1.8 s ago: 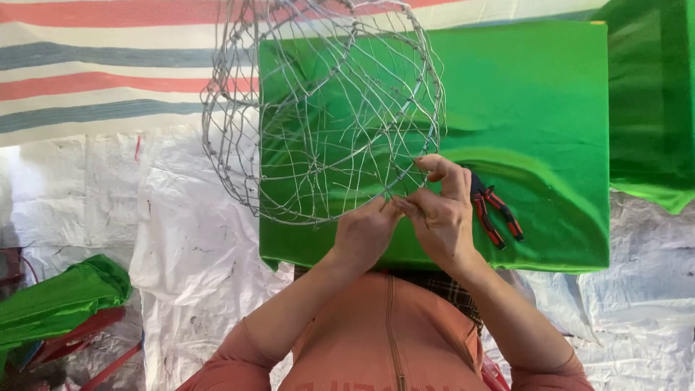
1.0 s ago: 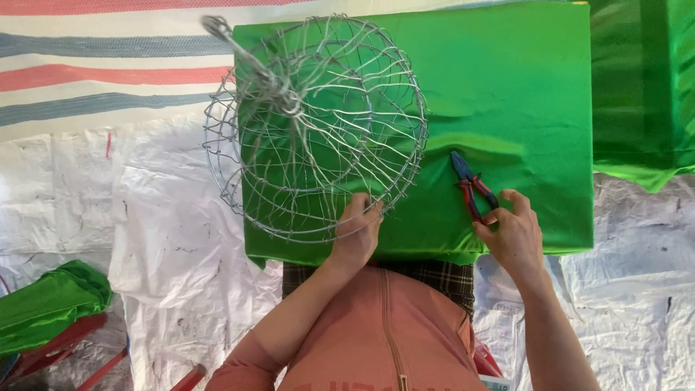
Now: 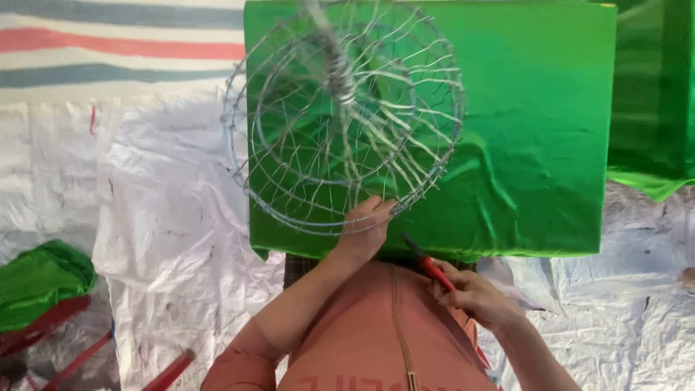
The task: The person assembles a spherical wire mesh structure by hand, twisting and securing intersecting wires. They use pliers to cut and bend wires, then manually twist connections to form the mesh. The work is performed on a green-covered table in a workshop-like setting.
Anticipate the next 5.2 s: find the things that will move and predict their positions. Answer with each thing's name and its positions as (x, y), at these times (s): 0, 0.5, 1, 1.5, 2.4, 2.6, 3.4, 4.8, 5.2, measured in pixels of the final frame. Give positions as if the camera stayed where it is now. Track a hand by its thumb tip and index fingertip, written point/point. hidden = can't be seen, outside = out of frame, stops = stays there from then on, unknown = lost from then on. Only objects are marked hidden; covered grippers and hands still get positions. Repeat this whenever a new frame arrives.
red and black pliers: (430, 266) (427, 251) (427, 247) (431, 236) (428, 234) (427, 229) (424, 222) (464, 195) (471, 200)
left hand: (385, 212)/(394, 204) (387, 215)/(392, 213) (388, 220)/(392, 210) (393, 222)/(392, 208) (394, 215)/(390, 206) (390, 213)/(387, 198) (383, 210)/(389, 184) (388, 212)/(393, 212) (385, 211)/(391, 209)
right hand: (441, 303)/(440, 299) (441, 289)/(433, 284) (440, 288)/(429, 280) (448, 271)/(434, 271) (452, 255)/(439, 236) (449, 244)/(441, 228) (440, 233)/(430, 225) (465, 222)/(455, 211) (392, 216)/(397, 209)

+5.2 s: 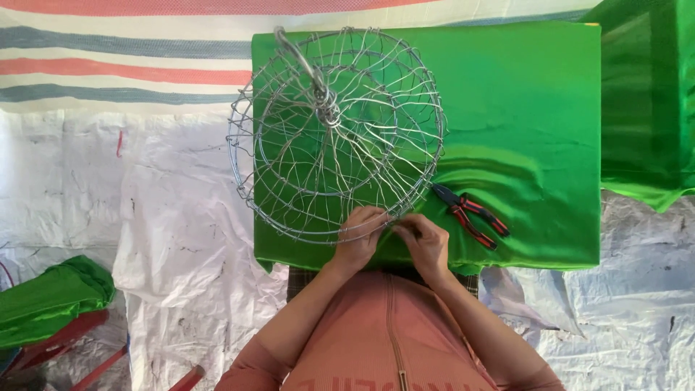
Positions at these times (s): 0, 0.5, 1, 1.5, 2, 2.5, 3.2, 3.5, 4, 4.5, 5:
left hand: (385, 223)/(391, 221) (385, 224)/(391, 221) (390, 222)/(390, 225) (390, 224)/(392, 223) (389, 225)/(391, 224) (373, 211)/(374, 183) (372, 222)/(386, 200) (374, 220)/(387, 200) (371, 223)/(382, 195) (371, 217)/(381, 194) (383, 219)/(390, 211)
right hand: (393, 228)/(398, 221) (393, 224)/(404, 227) (393, 220)/(404, 229) (396, 224)/(396, 222) (395, 223)/(404, 228) (397, 223)/(409, 233) (394, 234)/(392, 221) (385, 230)/(380, 229) (383, 229)/(377, 228) (392, 237)/(394, 241) (386, 255)/(389, 254)

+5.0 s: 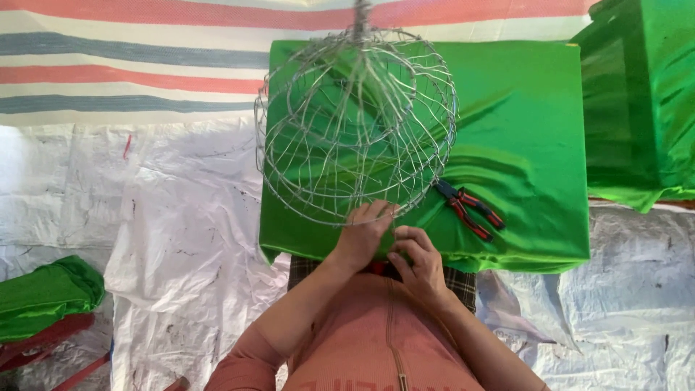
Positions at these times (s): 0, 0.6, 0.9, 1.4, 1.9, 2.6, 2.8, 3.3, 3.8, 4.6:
round wire mesh basket: (356, 126) (369, 123) (371, 120) (365, 110) (363, 109) (360, 108) (358, 105) (356, 104) (359, 107) (362, 107)
red and black pliers: (465, 204) (465, 204) (465, 204) (470, 185) (497, 201) (459, 282) (442, 278) (444, 264) (439, 257) (439, 266)
left hand: (386, 221)/(392, 213) (385, 215)/(400, 204) (382, 223)/(396, 207) (407, 241)/(420, 230) (404, 224)/(402, 227) (424, 238)/(414, 231) (431, 231)/(420, 228) (433, 237)/(423, 228) (425, 241)/(415, 235) (424, 240)/(423, 239)
right hand: (388, 252)/(392, 251) (399, 249)/(388, 246) (395, 257)/(391, 246) (469, 202)/(484, 196) (505, 218)/(507, 210) (460, 301)/(461, 297) (439, 292)/(438, 281) (439, 273)/(445, 273) (437, 266)/(447, 280) (429, 292)/(430, 274)

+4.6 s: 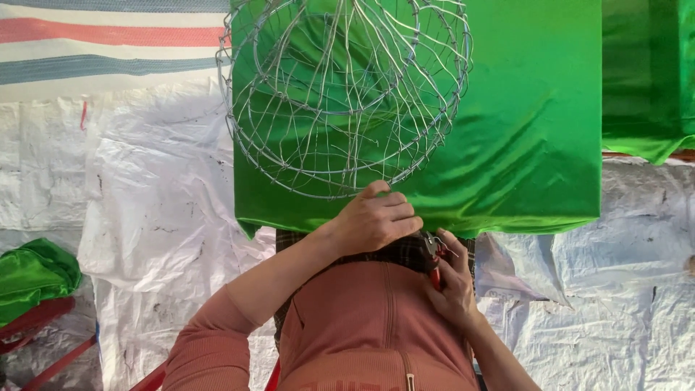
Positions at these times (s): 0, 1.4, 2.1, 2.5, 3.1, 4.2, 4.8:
red and black pliers: (437, 258) (446, 251) (447, 249) (446, 250) (447, 247) (455, 253) (459, 255)
left hand: (419, 224)/(417, 223) (423, 220)/(416, 223) (419, 222)/(424, 225) (419, 224)/(417, 227) (421, 226)/(417, 230) (429, 233)/(429, 227) (437, 237)/(442, 232)
right hand: (423, 274)/(424, 255) (444, 250)/(446, 254) (446, 247)/(448, 254) (446, 249)/(450, 257) (447, 244)/(450, 255) (447, 253)/(456, 260) (454, 252)/(461, 261)

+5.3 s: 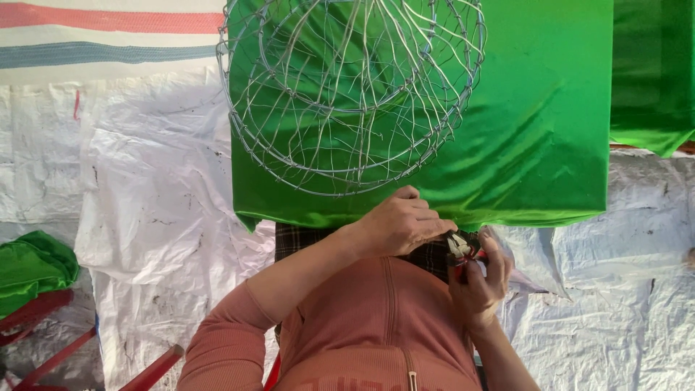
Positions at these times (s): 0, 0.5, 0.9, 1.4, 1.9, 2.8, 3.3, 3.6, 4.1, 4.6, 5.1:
round wire mesh basket: (352, 74) (355, 75) (350, 76) (346, 76) (347, 77) (349, 64) (348, 59) (348, 62) (351, 64) (342, 62) (305, 38)
red and black pliers: (466, 256) (462, 266) (462, 260) (463, 250) (463, 242) (565, 180) (535, 142) (536, 147) stops
left hand: (442, 232)/(454, 225) (440, 236)/(449, 232) (440, 229)/(438, 230) (438, 242)/(453, 228) (448, 248)/(464, 211) (419, 205)/(427, 197) (426, 202)/(431, 197) (432, 209)/(433, 199) (413, 207)/(416, 202) (395, 181)/(394, 149) (345, 157)/(344, 145)
right hand: (461, 249)/(466, 262) (444, 278)/(454, 268) (444, 270)/(451, 256) (455, 248)/(460, 253) (456, 236)/(463, 245) (535, 196)/(562, 187) (497, 155)/(518, 142) (404, 160)/(416, 151) (405, 153)/(420, 154) (438, 144)/(444, 133) (439, 129)/(444, 119)

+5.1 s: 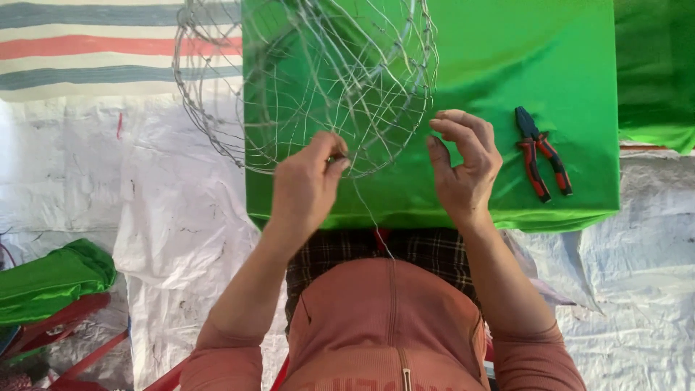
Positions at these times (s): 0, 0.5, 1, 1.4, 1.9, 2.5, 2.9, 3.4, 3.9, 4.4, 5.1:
round wire mesh basket: (306, 59) (291, 64) (292, 62) (292, 61) (302, 57) (280, 38) (276, 37) (285, 40) (291, 38) stops
left hand: (346, 164)/(344, 152) (334, 164)/(337, 156) (328, 158)/(333, 160) (324, 157)/(329, 155) (334, 192)/(338, 180) (340, 145)/(342, 141) (332, 143)/(337, 138) (340, 145)/(331, 163) (346, 149)/(339, 162) (344, 145)/(340, 164) (349, 149)/(342, 169)
right hand: (432, 135)/(435, 125) (375, 179)/(370, 175) (344, 206)/(342, 190) (343, 195)/(344, 180) (356, 182)/(355, 170) (356, 156)/(350, 148) (337, 168)/(328, 171) (343, 170)/(340, 174) (346, 174)/(343, 174) (349, 148)/(380, 121) (379, 167)/(397, 138)

